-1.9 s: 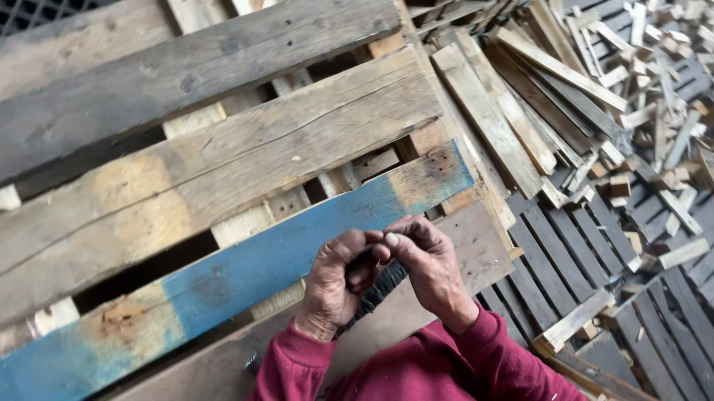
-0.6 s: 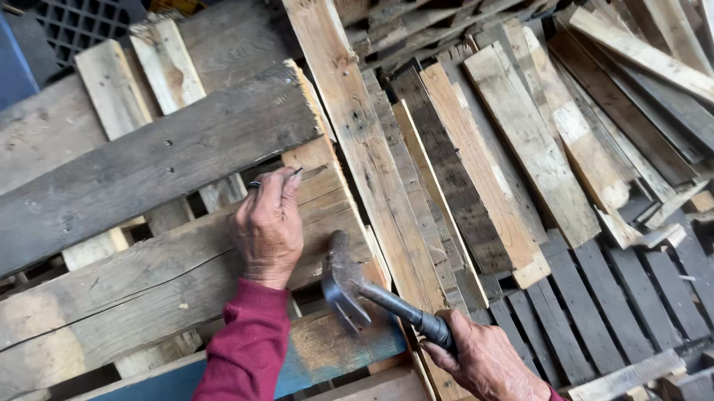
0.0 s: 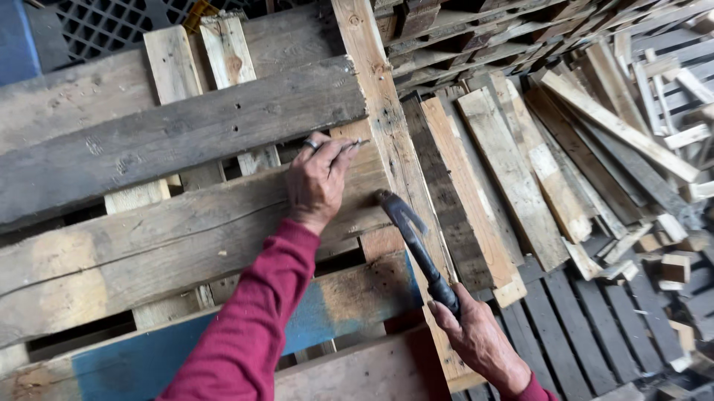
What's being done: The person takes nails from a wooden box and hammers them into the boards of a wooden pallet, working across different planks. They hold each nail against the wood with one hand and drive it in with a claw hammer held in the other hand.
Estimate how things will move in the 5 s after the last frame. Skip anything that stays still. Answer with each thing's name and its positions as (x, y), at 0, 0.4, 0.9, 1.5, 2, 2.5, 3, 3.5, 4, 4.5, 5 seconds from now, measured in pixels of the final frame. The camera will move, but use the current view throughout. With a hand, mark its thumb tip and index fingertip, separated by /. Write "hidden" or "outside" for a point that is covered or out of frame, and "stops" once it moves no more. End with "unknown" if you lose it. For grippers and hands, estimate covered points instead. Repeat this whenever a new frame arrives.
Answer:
claw hammer with black grip: (418, 251) (441, 253) (443, 189) (533, 213) (696, 256) (486, 154) outside (519, 187) (454, 250) (470, 296) (444, 286)
bunch of metal nails: (344, 148) (357, 144) (359, 147) (330, 133) (302, 120) (291, 139) (278, 158) (298, 165) (335, 182) (338, 188) (358, 198)
left hand: (355, 144)/(352, 140) (372, 143)/(370, 138) (378, 144)/(378, 139) (315, 117)/(317, 107) (308, 112)/(313, 109) (292, 103)/(300, 113) (287, 148)/(297, 153) (313, 152)/(318, 157) (350, 177)/(354, 176) (360, 180)/(358, 179) (366, 197)/(373, 190)
right hand: (433, 305)/(446, 306) (442, 308)/(446, 311) (460, 260)/(461, 265) outside/(658, 258) (678, 237)/(627, 211) (475, 230)/(468, 231) (689, 279)/(627, 256) (494, 258)/(484, 264) (456, 313)/(455, 312) (473, 349)/(476, 346) (451, 340)/(455, 347)

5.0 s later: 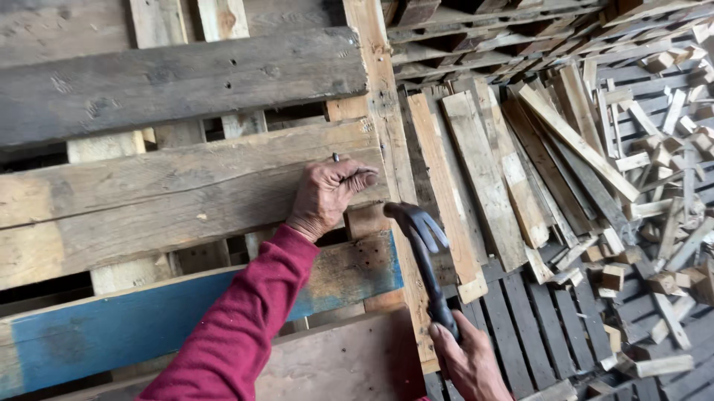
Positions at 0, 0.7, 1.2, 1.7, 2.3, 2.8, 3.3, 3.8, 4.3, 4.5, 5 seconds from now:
claw hammer with black grip: (427, 273) (431, 263) (443, 264) (430, 242) (458, 218) (472, 211) (421, 236) (437, 241) (419, 233) (445, 250) (474, 244)
bunch of metal nails: (357, 175) (354, 170) (365, 183) hidden hidden (310, 138) (327, 178) (347, 157) (328, 153) (342, 153) (358, 158)
left hand: (366, 174)/(374, 168) (374, 176)/(374, 167) (379, 187)/(384, 179) (325, 131)/(327, 133) (319, 128)/(320, 126) (321, 126)/(321, 126) (327, 145)/(333, 156) (365, 152)/(361, 154) (349, 149)/(348, 150) (363, 152)/(359, 149) (374, 162)/(375, 152)
right hand: (430, 324)/(433, 332) (422, 311)/(424, 314) (438, 320)/(434, 317) (456, 305)/(455, 305) (485, 277)/(476, 283) (469, 273)/(462, 288) (433, 298)/(435, 301) (435, 295)/(434, 300) (425, 284)/(428, 291) (432, 296)/(429, 293) (441, 297)/(434, 291)

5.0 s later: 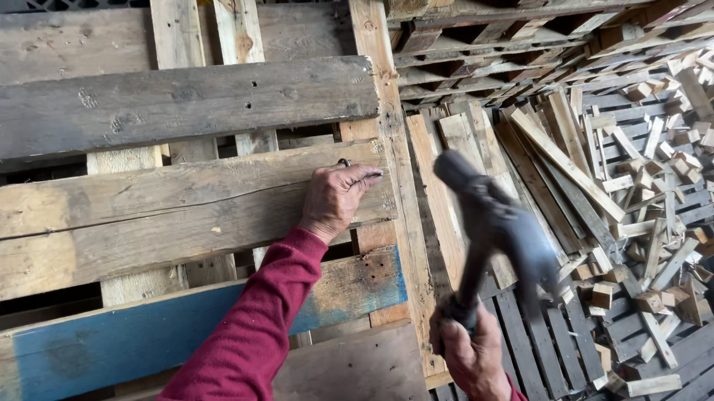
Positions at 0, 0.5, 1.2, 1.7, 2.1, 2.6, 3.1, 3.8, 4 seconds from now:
claw hammer with black grip: (476, 262) (623, 333) (514, 192) (450, 210) (419, 220) (339, 183) (358, 200) stops
bunch of metal nails: (364, 177) hidden hidden hidden (286, 143) hidden hidden (217, 286) (261, 304)
blue painted wooden plank: (173, 329) (173, 329) (173, 329) (173, 329) (173, 329) (168, 329) (189, 336) (188, 327) (161, 339)
left hand: (379, 182)/(380, 172) (315, 147)/(317, 131) (308, 146)/(309, 137) (310, 137)/(313, 140) (299, 131)/(303, 137) (252, 266)/(237, 269) (252, 294)/(241, 292) (249, 286)/(244, 281) (257, 284)/(276, 277)
right hand: (443, 313)/(436, 308) (506, 303)/(492, 299) (515, 273)/(498, 273) (465, 271)/(459, 281) (430, 268)/(431, 280) (392, 215)/(399, 185) (390, 323)/(399, 306) (390, 316)/(395, 302) (393, 306)/(398, 297)

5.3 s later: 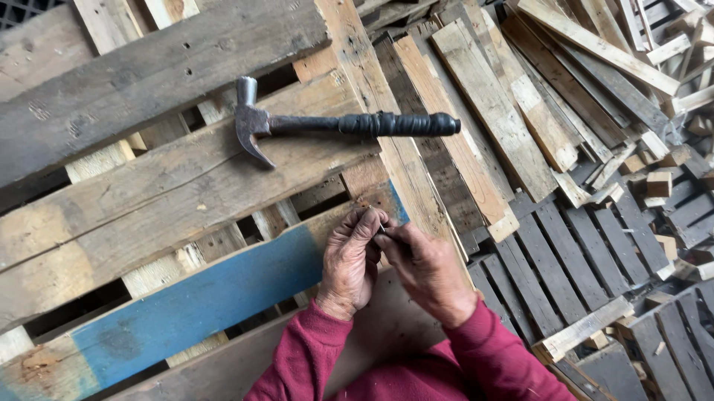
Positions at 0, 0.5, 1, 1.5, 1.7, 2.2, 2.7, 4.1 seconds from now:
claw hammer with black grip: (335, 124) (312, 130) (443, 284) (450, 282) (453, 272) (492, 265) (709, 398) (485, 287)
bunch of metal nails: (377, 226) (352, 191) (353, 190) (372, 191) (378, 191) (385, 189) (343, 168) (324, 180)
left hand: (366, 214)/(373, 213) (368, 190)/(362, 191) (366, 185)/(364, 185) (393, 189)/(388, 184) (396, 190)/(390, 186) (400, 194)/(391, 192) (355, 167)/(362, 158) (347, 176)/(349, 188)
right hand: (389, 234)/(397, 225) (366, 157)/(375, 136) (452, 332)/(462, 322) (442, 329)/(445, 335) (453, 333)/(454, 340) (469, 318)/(467, 319) (556, 360)/(518, 323) (475, 335)/(473, 336)

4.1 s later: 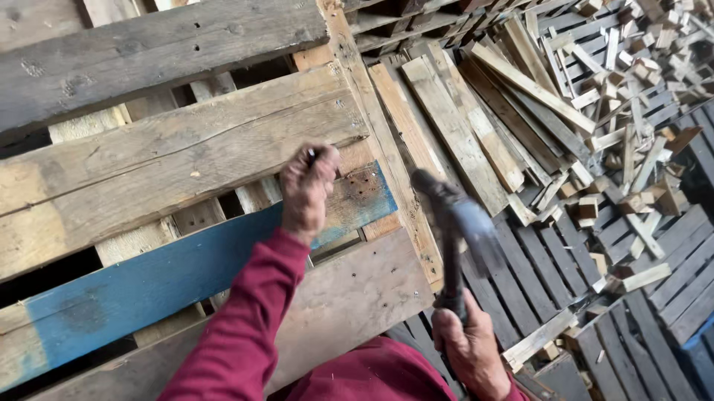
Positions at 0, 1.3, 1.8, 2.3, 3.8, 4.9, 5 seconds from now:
claw hammer with black grip: (452, 262) (675, 322) (658, 312) (641, 303) (463, 323) (456, 291) (494, 293)
bunch of metal nails: (314, 157) (327, 178) hidden hidden (373, 265) (391, 230) (391, 227)
left hand: (335, 154)/(335, 167) (337, 174)/(337, 169) (336, 174)/(341, 168) (319, 157)/(333, 160) (363, 228)/(374, 240) (405, 232)/(399, 224) (404, 230)/(402, 221)
right hand: (445, 308)/(442, 312) (575, 321)/(538, 322) (587, 341)/(566, 327) (520, 354)/(502, 329) (450, 372)/(442, 374) (462, 346)/(461, 356) (500, 354)/(487, 354)

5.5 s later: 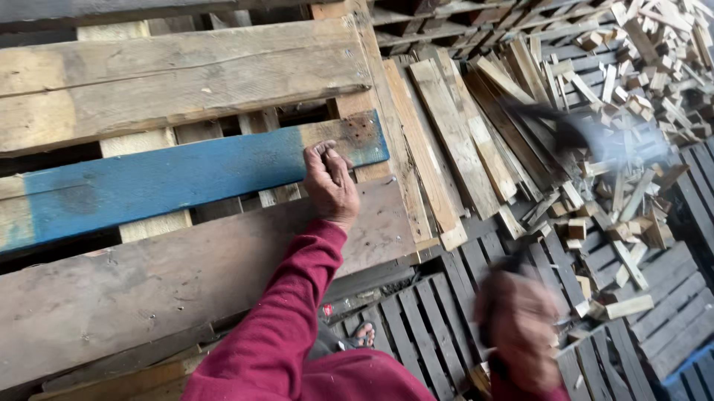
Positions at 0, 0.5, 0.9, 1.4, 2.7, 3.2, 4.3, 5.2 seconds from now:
claw hammer with black grip: (547, 200) (545, 196) (435, 239) (432, 229) (433, 293) (418, 302) (415, 293) outside
bunch of metal nails: hidden hidden hidden hidden (329, 235) (336, 244) (370, 221) hidden
left hand: (332, 151)/(334, 146) (326, 144)/(328, 145) (327, 143)/(330, 147) (329, 143)/(333, 149) (323, 209)/(334, 200) (325, 220)/(336, 229) (381, 225)/(383, 216) (319, 184)/(301, 161)
right hand: (508, 280)/(489, 294) (526, 276)/(512, 289) (456, 268)/(450, 280) (462, 264)/(453, 293) (419, 332)/(416, 337) (404, 345)/(400, 351) (414, 345)/(410, 349) (548, 341)/(520, 337)

